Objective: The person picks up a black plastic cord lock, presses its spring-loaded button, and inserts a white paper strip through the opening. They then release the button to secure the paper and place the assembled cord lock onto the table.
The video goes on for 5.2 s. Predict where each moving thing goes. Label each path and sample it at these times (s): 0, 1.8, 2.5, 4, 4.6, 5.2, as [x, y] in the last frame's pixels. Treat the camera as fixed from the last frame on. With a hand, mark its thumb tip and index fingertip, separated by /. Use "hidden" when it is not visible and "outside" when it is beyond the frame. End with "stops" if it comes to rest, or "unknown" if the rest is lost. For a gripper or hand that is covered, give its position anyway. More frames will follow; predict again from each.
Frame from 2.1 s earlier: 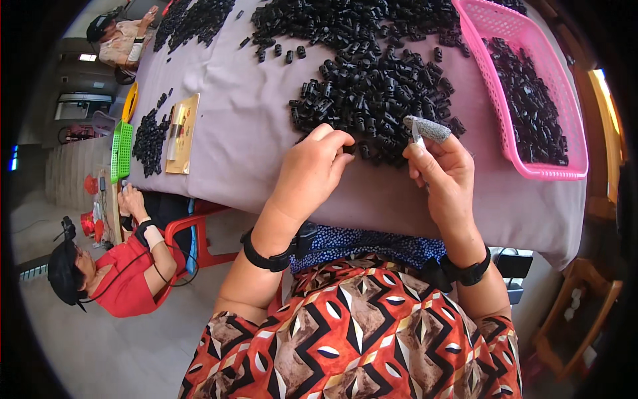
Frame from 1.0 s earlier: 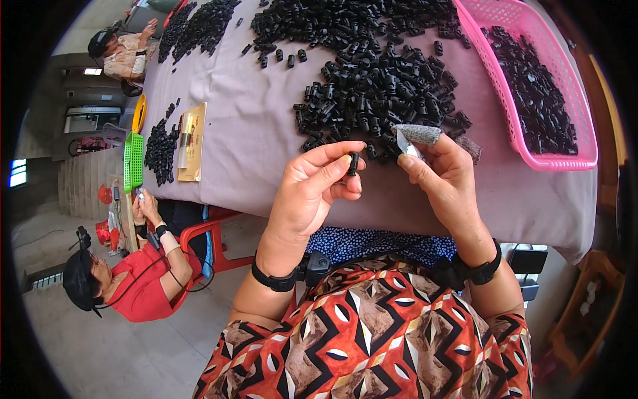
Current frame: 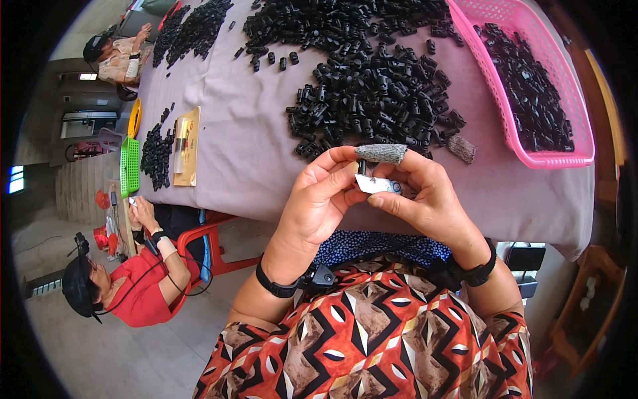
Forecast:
black plastic cord lock: [362, 169] [359, 175] [358, 177] [358, 185] stops
left hand: [351, 162]/[357, 148] [349, 168]/[356, 149] [347, 169]/[353, 145] [350, 176]/[361, 150] stops
right hand: [375, 198]/[369, 159] [377, 207]/[365, 173] [377, 206]/[367, 175] [379, 201]/[369, 172] [377, 205]/[369, 174] [376, 212]/[368, 182]

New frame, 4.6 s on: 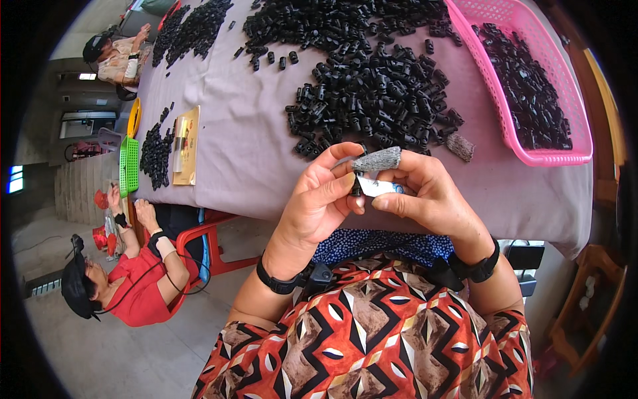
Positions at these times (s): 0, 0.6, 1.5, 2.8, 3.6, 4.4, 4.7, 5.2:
small trimming knife with blue patterned handle: [380, 188] [378, 194] [379, 198] [390, 177] [381, 185] [380, 193] stops
right hand: [377, 201]/[368, 171] [375, 209]/[367, 179] [380, 216]/[366, 183] [387, 185]/[377, 152] [376, 200]/[367, 171] [378, 205]/[370, 180] stops

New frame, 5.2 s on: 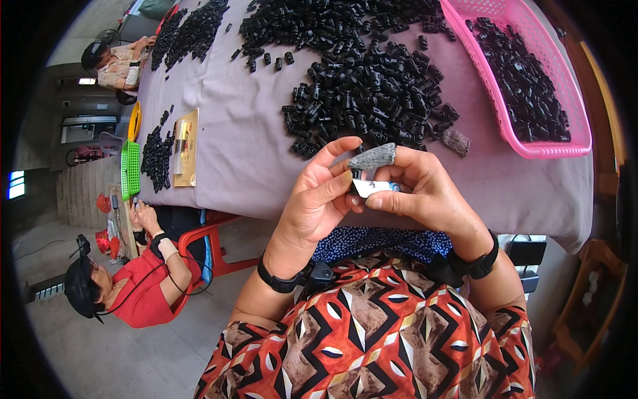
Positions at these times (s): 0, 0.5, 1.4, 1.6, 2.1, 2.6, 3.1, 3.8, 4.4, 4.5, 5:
small trimming knife with blue patterned handle: [375, 188] [374, 190] [413, 139] [424, 139] [418, 139] [414, 139] [389, 154] stops
black plastic cord lock: [355, 180] [354, 177] [484, 78] hidden hidden hidden hidden hidden hidden hidden hidden
black plastic cord lock: hidden hidden hidden hidden [315, 148] [333, 152] [338, 157] [341, 162] [365, 166] [367, 166] [353, 162]
left hand: [346, 172]/[354, 141] [345, 170]/[353, 138] [476, 62]/[475, 38] [474, 46]/[470, 20] [306, 151]/[304, 142] [336, 165]/[332, 149] [329, 159]/[347, 146] [335, 160]/[346, 150] [349, 167]/[354, 157] [355, 167]/[360, 158] [343, 163]/[354, 147]
right hand: [373, 200]/[365, 173] [371, 205]/[364, 181] [409, 131]/[404, 120] [422, 125]/[415, 113] [411, 136]/[409, 116] [407, 142]/[403, 119] [386, 166]/[382, 140] [382, 171]/[379, 147] [382, 171]/[378, 146] [381, 170]/[378, 146] [386, 163]/[382, 140]

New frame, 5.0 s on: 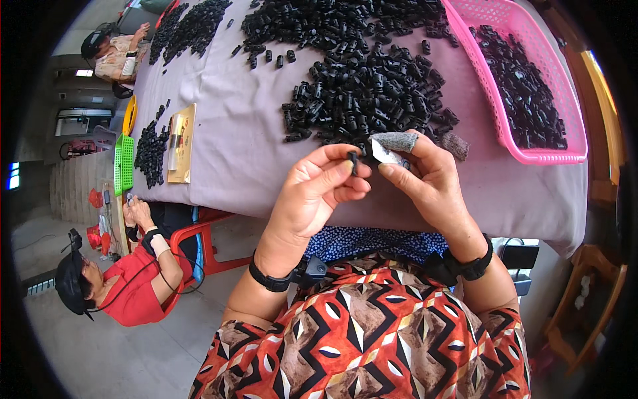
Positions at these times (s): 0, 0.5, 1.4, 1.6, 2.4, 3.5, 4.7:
small trimming knife with blue patterned handle: [389, 157] [375, 168] [374, 181] [374, 184] [376, 181] [373, 193] [373, 192]
black plastic cord lock: [353, 163] [346, 163] [351, 169] [350, 173] [354, 180] stops
left hand: [343, 163]/[353, 148] [333, 158]/[344, 149] [340, 161]/[345, 141] [342, 164]/[346, 140] [346, 170]/[351, 141] [347, 171]/[350, 141] [348, 176]/[351, 144]
right hand: [386, 165]/[383, 141] [378, 182]/[370, 156] [371, 192]/[365, 162] [371, 197]/[364, 166] [373, 196]/[361, 167] [371, 206]/[363, 176] [371, 206]/[363, 177]

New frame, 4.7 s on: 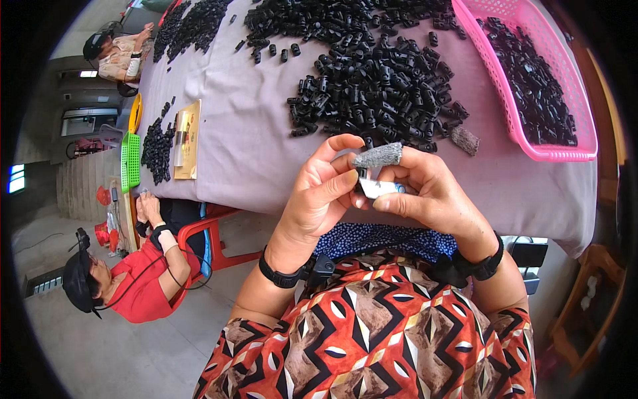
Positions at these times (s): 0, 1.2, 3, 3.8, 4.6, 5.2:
small trimming knife with blue patterned handle: [381, 189] [380, 194] [380, 198] [382, 194] [396, 172] [393, 172]
black plastic cord lock: [361, 178] [361, 180] [359, 185] [360, 188] [376, 196] [375, 190]
left hand: [355, 172]/[358, 139] [353, 176]/[359, 141] [348, 179]/[366, 145] [349, 181]/[364, 147] [371, 185]/[375, 138] [371, 182]/[374, 138]
right hand: [378, 202]/[370, 173] [379, 211]/[369, 177] [379, 213]/[368, 183] [379, 212]/[369, 181] [385, 189]/[378, 165] [383, 196]/[374, 164]

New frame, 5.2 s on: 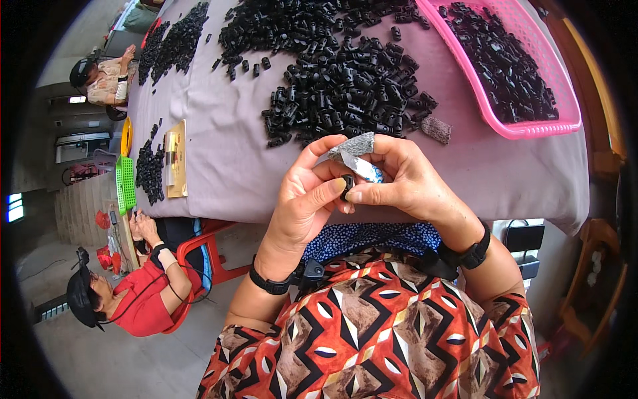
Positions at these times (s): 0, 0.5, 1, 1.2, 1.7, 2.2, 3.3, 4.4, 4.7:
small trimming knife with blue patterned handle: [362, 169] [372, 143] [392, 146] [384, 140] [377, 143] [364, 152] [365, 154] [367, 158] [366, 161]
black plastic cord lock: [347, 189] [379, 75] hidden hidden hidden hidden hidden hidden hidden
black plastic cord lock: hidden hidden hidden [313, 145] [316, 145] [310, 160] [336, 170] [347, 176] [348, 177]
left hand: [342, 181]/[343, 138] [358, 68]/[369, 50] [305, 102]/[309, 89] [303, 146]/[305, 136] [316, 152]/[314, 139] [300, 155]/[313, 143] [332, 178]/[328, 161] [344, 184]/[337, 170] [339, 179]/[339, 169]
right hand: [353, 193]/[343, 164] [367, 140]/[357, 135] [384, 123]/[374, 120] [381, 130]/[371, 125] [374, 141]/[364, 133] [360, 165]/[353, 141] [360, 166]/[352, 142] [360, 172]/[352, 143] [361, 175]/[348, 146]

